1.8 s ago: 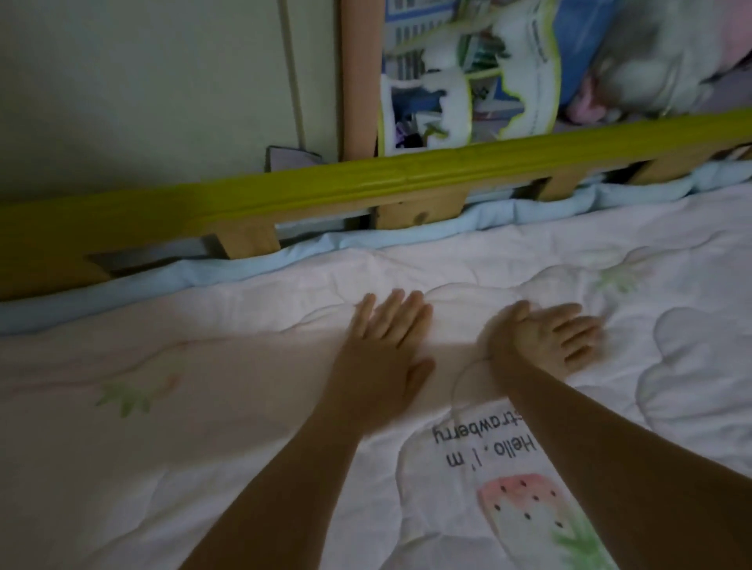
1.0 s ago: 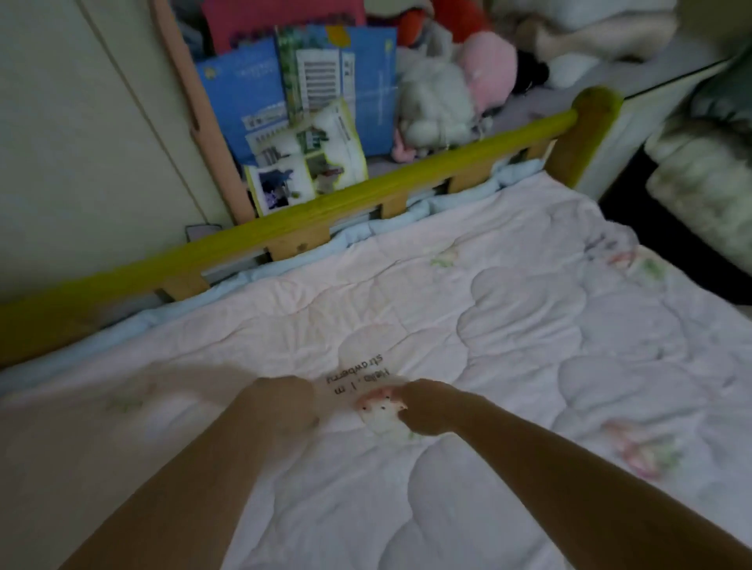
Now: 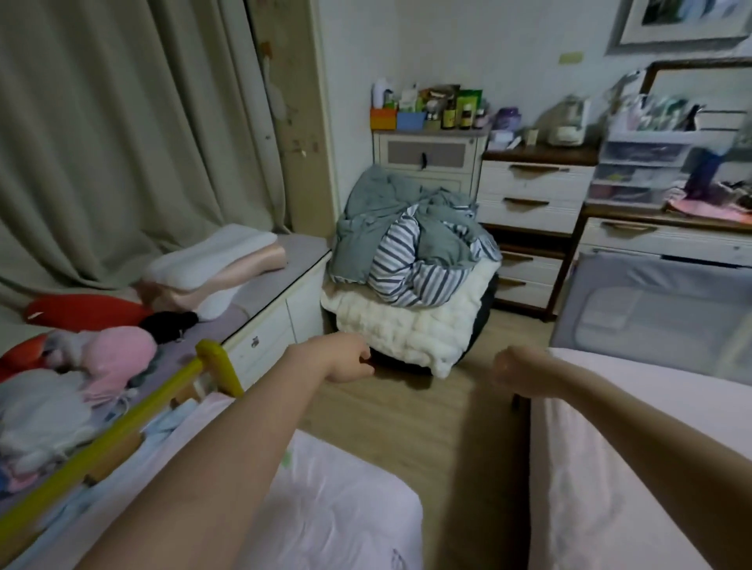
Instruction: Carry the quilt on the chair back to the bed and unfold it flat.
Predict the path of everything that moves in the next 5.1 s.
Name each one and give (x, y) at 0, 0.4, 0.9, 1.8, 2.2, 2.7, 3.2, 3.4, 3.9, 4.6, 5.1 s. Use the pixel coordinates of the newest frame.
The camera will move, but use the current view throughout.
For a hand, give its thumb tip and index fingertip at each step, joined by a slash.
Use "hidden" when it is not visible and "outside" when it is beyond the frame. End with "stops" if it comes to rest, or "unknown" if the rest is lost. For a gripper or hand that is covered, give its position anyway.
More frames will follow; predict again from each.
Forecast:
green quilt with striped underside: (411, 239) (411, 239) (411, 239) (411, 239) (411, 239) (395, 275) (411, 250) (420, 237) (458, 210) (535, 256) (528, 246)
left hand: (375, 365)/(367, 358) (410, 270)/(406, 262) (415, 214)/(410, 214) (420, 195)/(402, 188) (433, 209)/(407, 200) (420, 226)/(412, 218) (418, 182)/(410, 169) (413, 165)/(411, 150) (439, 113)/(444, 105) (512, 120)/(522, 121) (541, 110)/(550, 110)
right hand: (496, 371)/(502, 376) (490, 272)/(494, 278) (476, 213)/(478, 217) (436, 206)/(441, 198) (438, 212)/(436, 191) (424, 224)/(421, 217) (427, 180)/(433, 181) (427, 160)/(430, 162) (455, 107)/(460, 111) (523, 119)/(540, 126) (555, 118)/(548, 112)

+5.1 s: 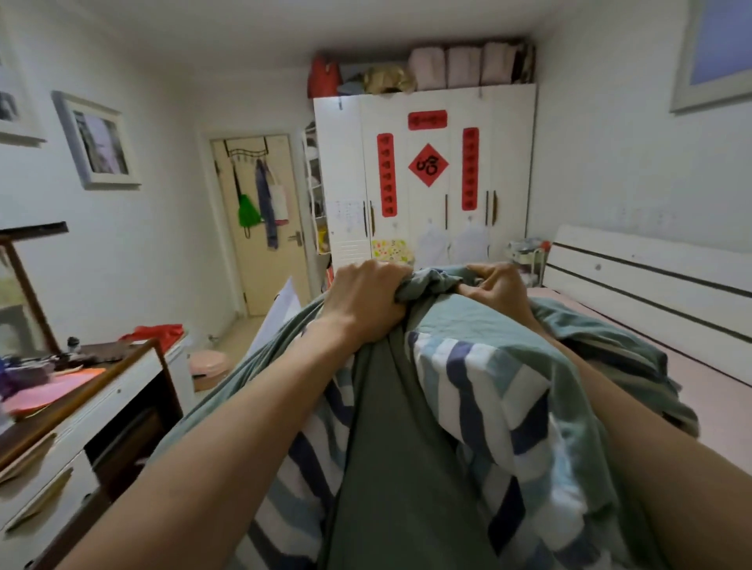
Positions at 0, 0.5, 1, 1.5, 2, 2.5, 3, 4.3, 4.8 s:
green quilt with striped underside: (429, 423) (486, 353) (464, 314) (441, 343) (447, 364) (445, 376) (443, 366) (535, 318) (535, 350)
left hand: (410, 290)/(406, 287) (461, 272)/(460, 269) (438, 259)/(436, 258) (431, 302)/(428, 303) (432, 339)/(411, 335) (454, 389)/(423, 363) (435, 358)/(441, 357) (547, 278)/(549, 274) (593, 325)/(579, 313)
right hand: (453, 284)/(445, 283) (495, 263)/(496, 267) (458, 253)/(457, 254) (446, 299)/(452, 299) (444, 325)/(441, 309) (450, 361)/(446, 365) (463, 366)/(441, 347) (601, 270)/(598, 271) (629, 329)/(631, 330)

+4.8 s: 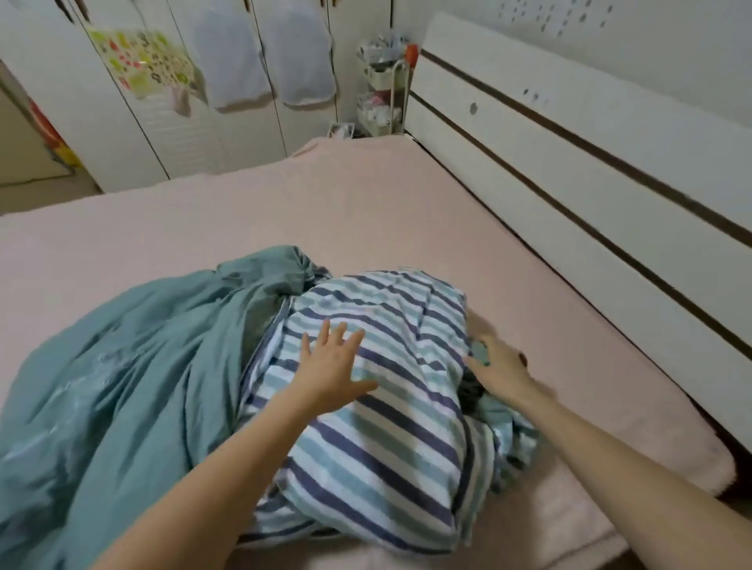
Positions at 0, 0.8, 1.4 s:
green quilt with striped underside: (270, 405) (196, 460) (119, 533)
left hand: (378, 377)/(362, 324) (165, 448)/(170, 439) outside
right hand: (460, 357)/(465, 347) (264, 438)/(259, 378) (98, 491)/(84, 489)

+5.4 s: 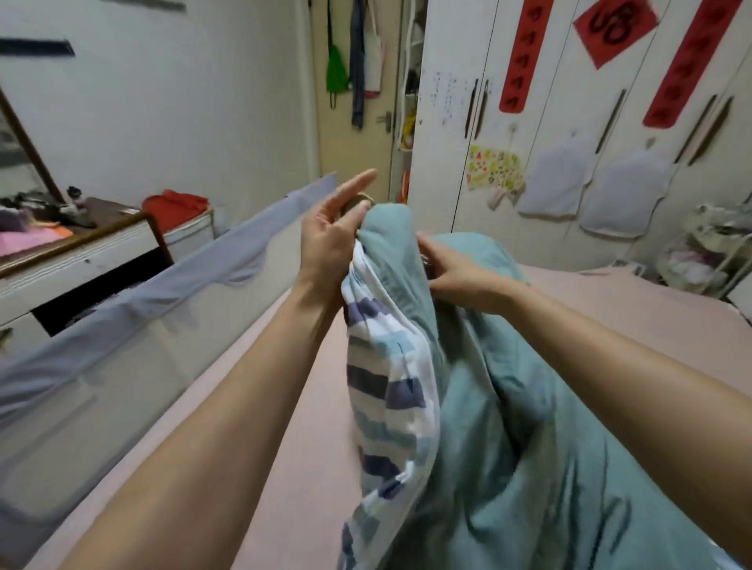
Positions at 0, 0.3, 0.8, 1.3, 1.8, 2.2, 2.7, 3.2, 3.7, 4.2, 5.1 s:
green quilt with striped underside: (493, 423) (449, 441) (450, 506) (464, 527) (409, 519) (340, 528) (285, 499) (165, 459) (158, 452) (195, 458) (237, 347)
left hand: (366, 206)/(374, 178) (385, 287)/(399, 283) (341, 490)/(359, 486) (315, 453)/(328, 466) (254, 392)/(266, 396) (235, 541)/(215, 551) (108, 469)/(136, 459) (91, 389)/(92, 386) outside (9, 433)/outside (189, 286)/(192, 244)
right hand: (407, 290)/(393, 249) (345, 231)/(345, 254) (368, 421)/(375, 422) (351, 496)/(348, 511) (306, 411)/(282, 379) (242, 398)/(255, 394) (178, 425)/(173, 421) (215, 365)/(211, 340) (69, 425)/(57, 422) (126, 449)/(124, 417) (273, 234)/(276, 238)

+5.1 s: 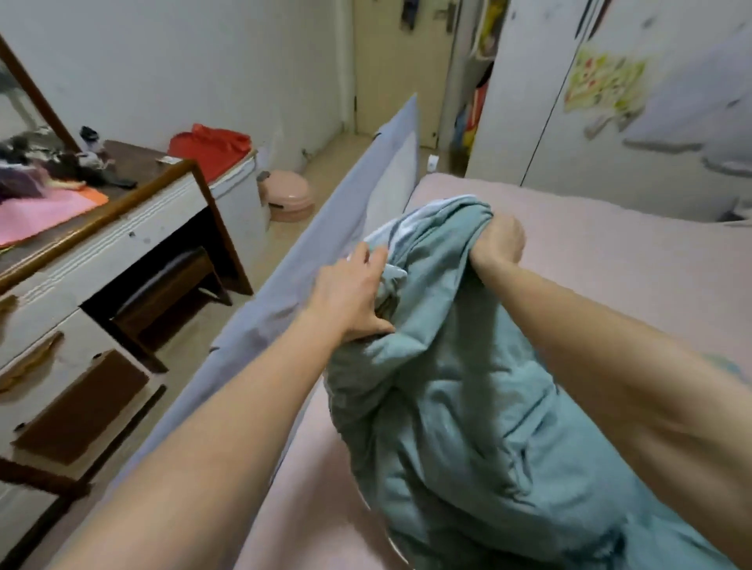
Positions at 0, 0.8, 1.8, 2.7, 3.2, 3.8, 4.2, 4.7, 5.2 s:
green quilt with striped underside: (493, 423) (506, 404) (503, 331) (601, 478) (616, 527) (489, 465) (474, 489) (457, 514) (389, 537)
left hand: (391, 318)/(381, 244) (427, 392)/(410, 348) (453, 333)/(443, 307) (490, 484)/(479, 478) outside/(478, 544) (278, 432)/(245, 423) outside/(362, 569) outside outside
right hand: (500, 220)/(492, 224) (440, 389)/(429, 372) (462, 326)/(477, 312) (471, 522)/(505, 467) (469, 466)/(459, 461) (359, 536)/(376, 482) outside outside outside

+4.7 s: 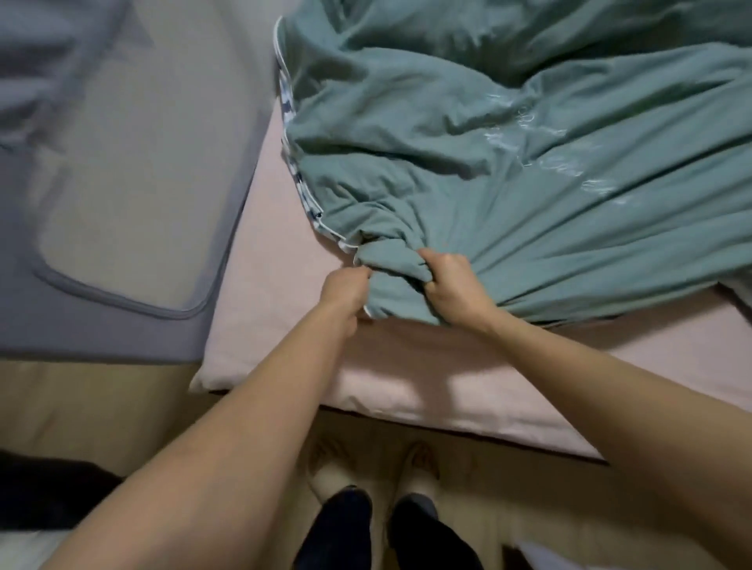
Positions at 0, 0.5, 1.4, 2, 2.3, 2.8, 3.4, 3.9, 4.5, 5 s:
green quilt with striped underside: (517, 159) (439, 179) outside outside outside outside outside outside outside outside
left hand: (375, 268)/(378, 272) (214, 346)/(186, 317) outside outside outside outside outside outside outside outside
right hand: (429, 273)/(413, 261) (233, 377)/(244, 337) outside outside outside outside outside outside outside outside

